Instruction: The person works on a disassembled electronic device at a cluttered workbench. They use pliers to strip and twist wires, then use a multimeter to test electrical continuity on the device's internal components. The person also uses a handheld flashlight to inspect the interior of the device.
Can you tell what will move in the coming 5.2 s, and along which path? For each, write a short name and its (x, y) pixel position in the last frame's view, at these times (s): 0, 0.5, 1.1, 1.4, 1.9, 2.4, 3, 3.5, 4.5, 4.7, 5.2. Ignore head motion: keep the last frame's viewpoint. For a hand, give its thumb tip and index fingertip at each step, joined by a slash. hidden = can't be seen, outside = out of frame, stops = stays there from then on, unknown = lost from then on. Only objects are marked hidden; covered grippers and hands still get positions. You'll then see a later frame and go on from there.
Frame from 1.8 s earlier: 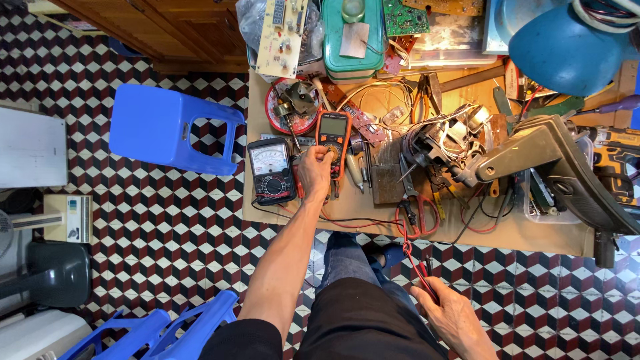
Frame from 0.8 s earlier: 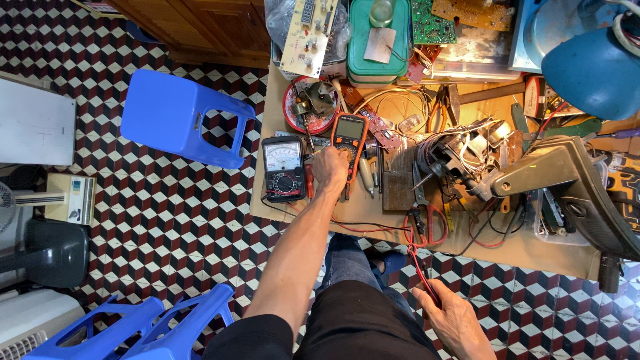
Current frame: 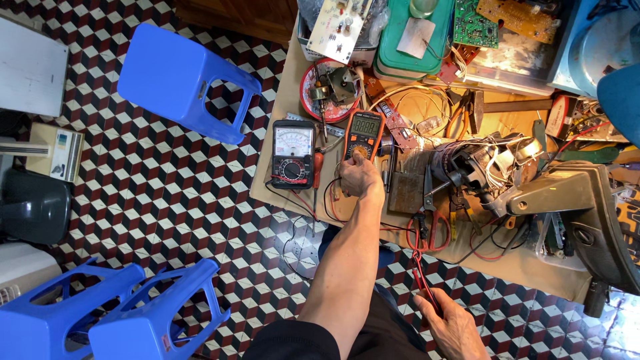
red multimeter probe: (426, 290) (425, 288) (423, 288) (456, 294) (533, 309) (538, 285) (569, 246) (525, 235) (524, 226) (532, 229) (521, 224)
black multimeter probe: hidden hidden hidden (462, 292) (542, 336) (517, 274) (451, 211) (468, 211) (458, 199) (458, 193) (457, 187)
left hand: (354, 149)/(361, 160) (358, 147)/(358, 158) (404, 200)/(400, 208) (499, 340)/(475, 338) outside (502, 264)/(509, 254) (462, 194)/(469, 193) (484, 197)/(481, 187) (483, 192)/(480, 191) (498, 192)/(495, 189) (507, 193)/(505, 189)
right hand: (419, 299)/(421, 300) (418, 297)/(420, 302) (418, 300)/(422, 292) (402, 345)/(413, 332) outside/(513, 339) (529, 292)/(502, 284) (560, 245)/(545, 225) (534, 226)/(512, 213) (536, 202)/(522, 183) (543, 204)/(529, 189) (535, 201)/(520, 186)

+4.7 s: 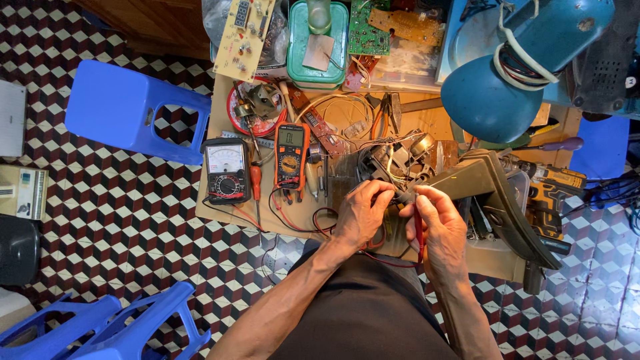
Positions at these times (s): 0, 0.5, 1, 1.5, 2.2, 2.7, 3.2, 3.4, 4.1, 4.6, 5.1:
red multimeter probe: (418, 222) (413, 218) (415, 217) (417, 215) (414, 216) (409, 208) (404, 209) (403, 215) (402, 224) (413, 217) (418, 212)
black multimeter probe: (358, 196) (357, 190) (356, 189) (357, 189) (357, 185) (355, 181) (362, 187) (359, 190) (366, 192) (365, 192) hidden
right hand: (422, 199)/(414, 186) (418, 196)/(412, 184) (422, 194)/(415, 183) (425, 193)/(417, 184) (419, 198)/(412, 187) (415, 194)/(408, 184) (410, 194)/(403, 184) (408, 199)/(401, 189) (403, 206)/(399, 193) (416, 195)/(409, 181) (417, 191)/(410, 179)

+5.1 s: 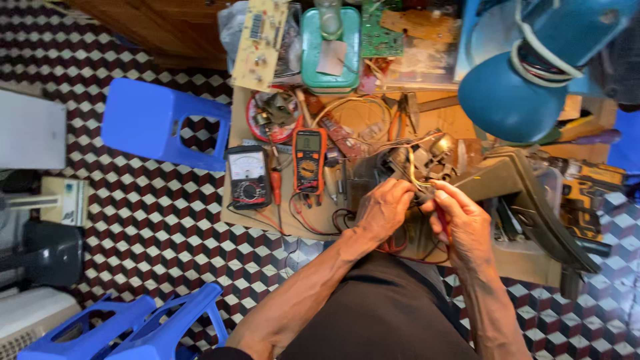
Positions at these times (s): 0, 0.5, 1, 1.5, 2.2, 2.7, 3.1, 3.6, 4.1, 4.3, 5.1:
red multimeter probe: (442, 217) (440, 211) (438, 208) (448, 214) (440, 226) (433, 230) (434, 226) (434, 221) (434, 219) (435, 218) (443, 213)
right hand: (440, 195)/(432, 183) (436, 185)/(428, 173) (434, 179)/(425, 168) (443, 186)/(433, 176) (442, 208)/(434, 194) (434, 209)/(424, 197) (437, 206)/(426, 194) (441, 203)/(428, 191) (441, 202)/(429, 192) (440, 201)/(428, 191) (445, 193)/(434, 183)

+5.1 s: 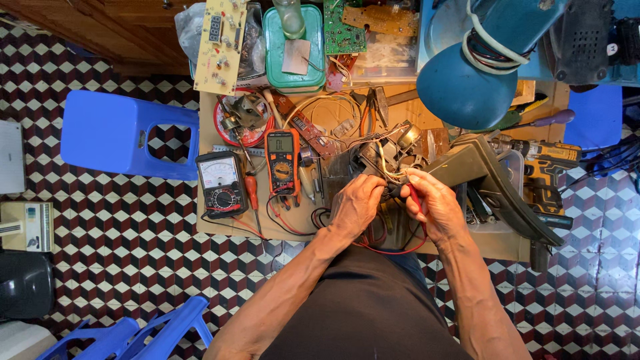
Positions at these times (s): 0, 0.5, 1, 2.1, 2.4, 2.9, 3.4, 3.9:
red multimeter probe: (415, 198) (413, 182) (412, 184) (413, 197) (409, 202) (399, 213) (405, 209) (402, 206)
left hand: (381, 187)/(381, 183) (379, 181)/(380, 178) (378, 183)/(378, 180) (375, 194)/(377, 191) (373, 196)/(375, 192) (374, 197)/(376, 193) (376, 194)/(378, 190) (372, 190)/(373, 187)
right hand: (416, 178)/(405, 170) (412, 167)/(403, 160) (410, 167)/(402, 161) (409, 177)/(398, 171) (407, 182)/(396, 176) (403, 198)/(392, 190) (405, 194)/(395, 186) (403, 192)/(393, 181)

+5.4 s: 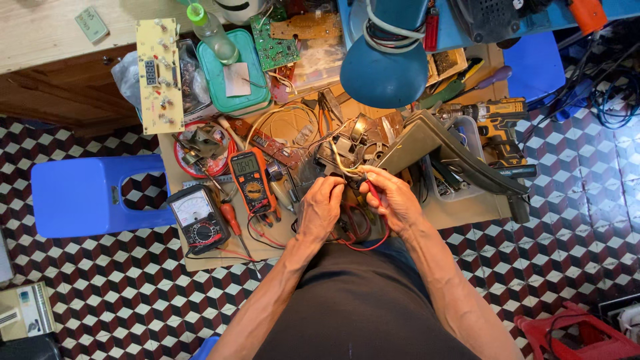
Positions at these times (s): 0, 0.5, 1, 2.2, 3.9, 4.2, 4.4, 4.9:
red multimeter probe: (373, 191) (361, 193) (366, 197) (396, 204) hidden hidden hidden hidden
black multimeter probe: (325, 195) (326, 191) (327, 193) (326, 190) (351, 205) stops
left hand: (339, 186)/(341, 182) (339, 186)/(340, 181) (338, 186)/(337, 182) (343, 180)/(341, 194) (368, 160)/(356, 157) (370, 146)/(362, 152) (369, 151)/(363, 152) (364, 166)/(366, 164)
right hand: (374, 174)/(363, 168) (353, 176)/(352, 181) (360, 178)/(357, 184) (385, 191)/(382, 191) unknown

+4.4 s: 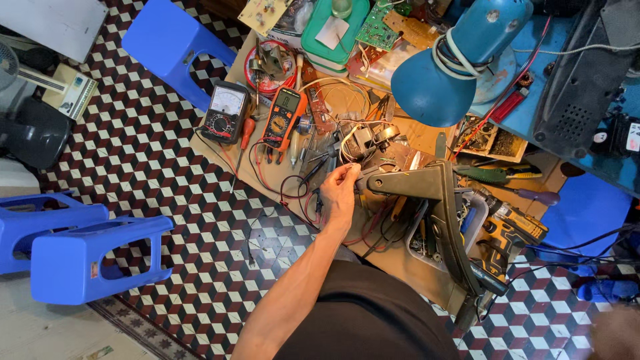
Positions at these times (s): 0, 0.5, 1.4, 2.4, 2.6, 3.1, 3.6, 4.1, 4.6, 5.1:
disassembled fan motor with plastic base: (416, 182) (416, 182) (416, 182) (406, 194) (410, 196) (417, 210) (410, 214) (410, 214) (417, 209) (420, 201)
left hand: (357, 166)/(354, 165) (346, 175)/(350, 177) (336, 177)/(338, 177) (453, 234)/(434, 228) (445, 238)/(435, 231) (432, 258)/(438, 243) (425, 263)/(432, 248) (416, 259)/(426, 248) (418, 227)/(434, 226) (420, 234)/(426, 236)
right hand: (601, 264)/(573, 245) (457, 229)/(451, 228) (489, 242)/(482, 240) (458, 286)/(458, 262) (460, 294)/(462, 261) (449, 318)/(483, 276) (466, 294)/(469, 271) (460, 282)/(462, 271) (535, 232)/(524, 221) (603, 123)/outside

